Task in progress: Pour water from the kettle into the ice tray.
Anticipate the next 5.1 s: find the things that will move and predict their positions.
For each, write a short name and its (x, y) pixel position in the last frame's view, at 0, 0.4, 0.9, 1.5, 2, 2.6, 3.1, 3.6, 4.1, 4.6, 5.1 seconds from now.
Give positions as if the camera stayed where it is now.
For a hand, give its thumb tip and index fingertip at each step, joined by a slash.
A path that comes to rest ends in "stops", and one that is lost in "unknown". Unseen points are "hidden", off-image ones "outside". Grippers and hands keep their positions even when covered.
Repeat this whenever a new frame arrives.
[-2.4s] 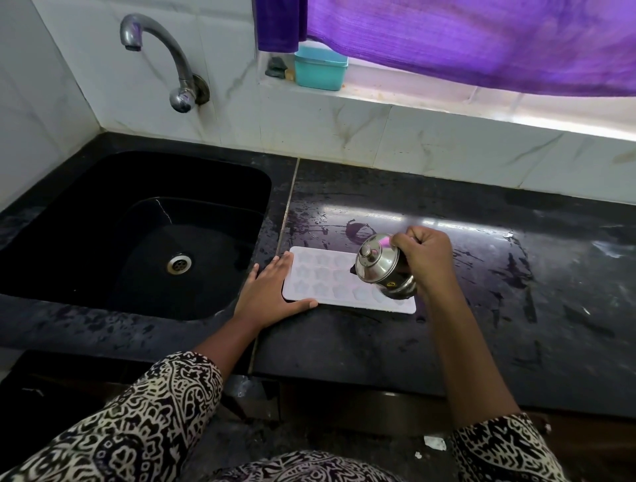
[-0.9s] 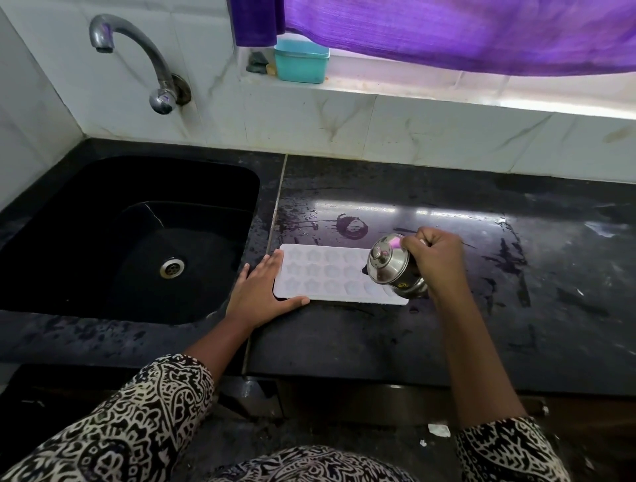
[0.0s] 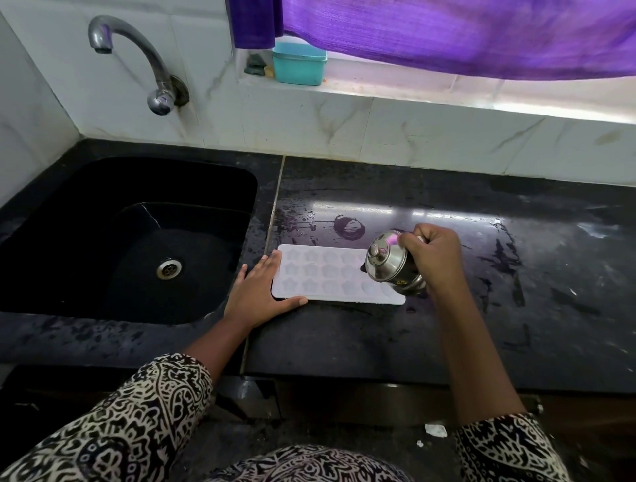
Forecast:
small steel kettle: (395, 263) (397, 262) (399, 261) (413, 265) (419, 270) (423, 268) (422, 266) (418, 268) (421, 268) (432, 279) (435, 282)
right hand: (400, 236)/(417, 250) (403, 235)/(421, 248) (406, 234)/(426, 246) (426, 239)/(442, 251) (427, 244)/(447, 258) (430, 241)/(451, 258) (430, 238)/(447, 253) (427, 241)/(442, 255) (437, 244)/(453, 257) (449, 256)/(461, 270) (448, 258)/(462, 274)

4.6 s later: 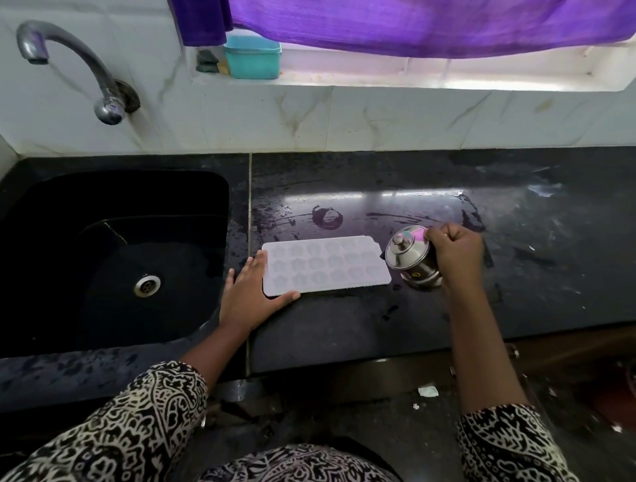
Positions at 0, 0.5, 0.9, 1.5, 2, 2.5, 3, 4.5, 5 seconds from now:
small steel kettle: (414, 256) (418, 258) (413, 257) (411, 255) (416, 253) (419, 250) (419, 251) (406, 239) (341, 211)
right hand: (427, 233)/(439, 244) (426, 235)/(441, 248) (421, 232)/(435, 245) (420, 231)/(432, 243) (424, 228)/(439, 242) (426, 225)/(446, 239) (428, 226)/(442, 242) (429, 217)/(437, 220) (359, 194)/(368, 194)

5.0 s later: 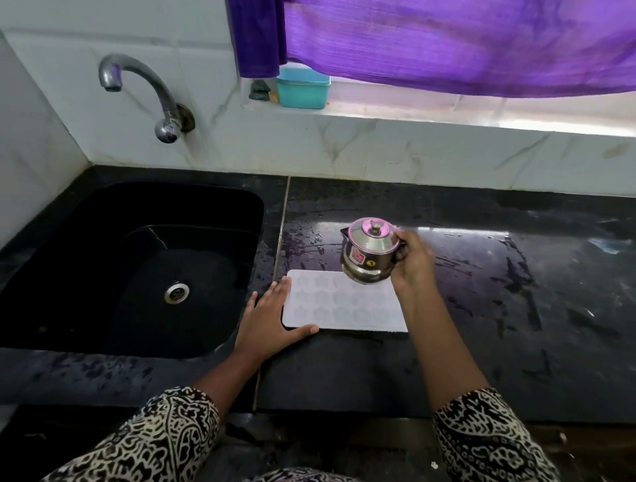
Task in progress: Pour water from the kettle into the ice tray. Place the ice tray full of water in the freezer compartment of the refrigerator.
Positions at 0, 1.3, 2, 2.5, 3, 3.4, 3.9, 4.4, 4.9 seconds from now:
small steel kettle: (371, 249) (335, 234) stops
white ice cube tray: (346, 301) (346, 301) (346, 301) (346, 301) (349, 300) (350, 301) (349, 300) (348, 292) (325, 292)
left hand: (317, 325)/(287, 275) (317, 322)/(288, 272) (316, 323)/(287, 274) (297, 301)/(281, 277) (284, 295)/(288, 289) (285, 299)/(290, 290) (285, 298)/(289, 289) (281, 290)/(286, 279) (252, 292)/(259, 281)
right hand: (392, 233)/(401, 235) (352, 220)/(353, 226) (355, 215)/(365, 219) (408, 288)/(413, 289) (414, 303)/(412, 297) (410, 304)/(408, 298) (409, 303)/(407, 295) (414, 294)/(410, 286) (394, 290)/(390, 282)

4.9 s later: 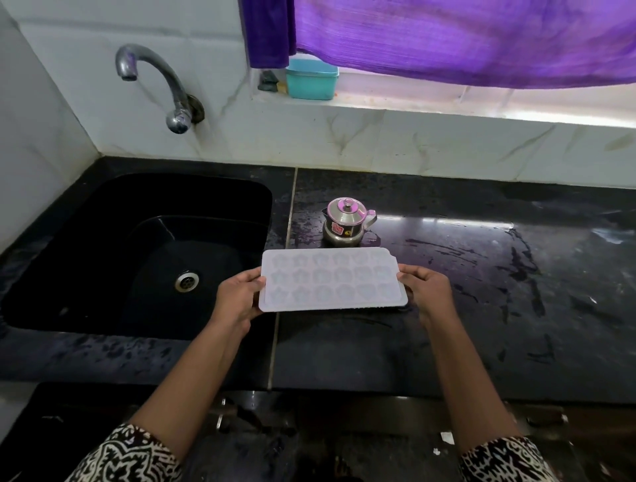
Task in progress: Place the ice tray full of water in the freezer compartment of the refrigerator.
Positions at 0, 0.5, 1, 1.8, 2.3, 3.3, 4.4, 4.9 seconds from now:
white ice cube tray: (332, 279) (263, 280) (207, 279) (138, 345) outside hidden hidden hidden
left hand: (261, 279)/(267, 268) (184, 296)/(188, 283) (126, 316)/(127, 302) (56, 446)/(47, 428) outside unknown
right hand: (400, 276)/(396, 269) (331, 265)/(326, 259) (270, 251)/(265, 245) (190, 279)/(182, 274) (105, 414)/(90, 414) unknown

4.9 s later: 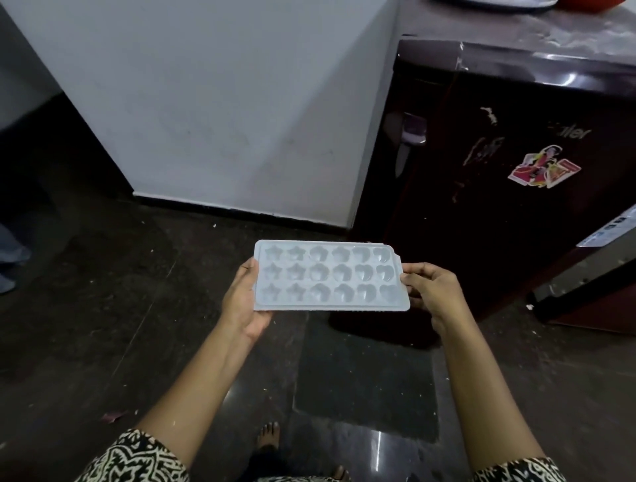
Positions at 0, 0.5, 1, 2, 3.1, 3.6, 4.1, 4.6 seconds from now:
white ice cube tray: (330, 275) (300, 248) (282, 241) (268, 235) (278, 237) (359, 224) (468, 192) (517, 158)
maroon refrigerator door: (492, 194) (486, 192) (485, 198) (487, 229) outside stops
left hand: (258, 260)/(266, 257) (240, 237)/(249, 237) (222, 231)/(231, 229) (207, 223)/(220, 222) (235, 222)/(247, 223) (298, 210)/(307, 211) (384, 195)/(388, 196) (427, 159)/(424, 158)
right hand: (403, 276)/(399, 270) (378, 166)/(411, 153) (386, 161)/(419, 155) (323, 188)/(342, 145) (368, 235)/(388, 223) (429, 243)/(425, 235) (509, 207)/(504, 203) (544, 173)/(539, 170)

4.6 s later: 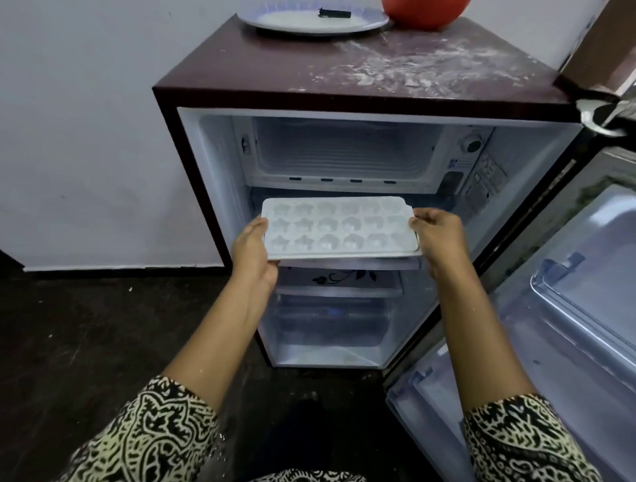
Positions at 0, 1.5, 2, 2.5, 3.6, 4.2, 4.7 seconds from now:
white ice cube tray: (340, 228) hidden hidden (347, 144) (343, 149) (343, 149) hidden
maroon refrigerator door: (561, 333) (561, 333) (561, 333) (561, 333) outside hidden outside

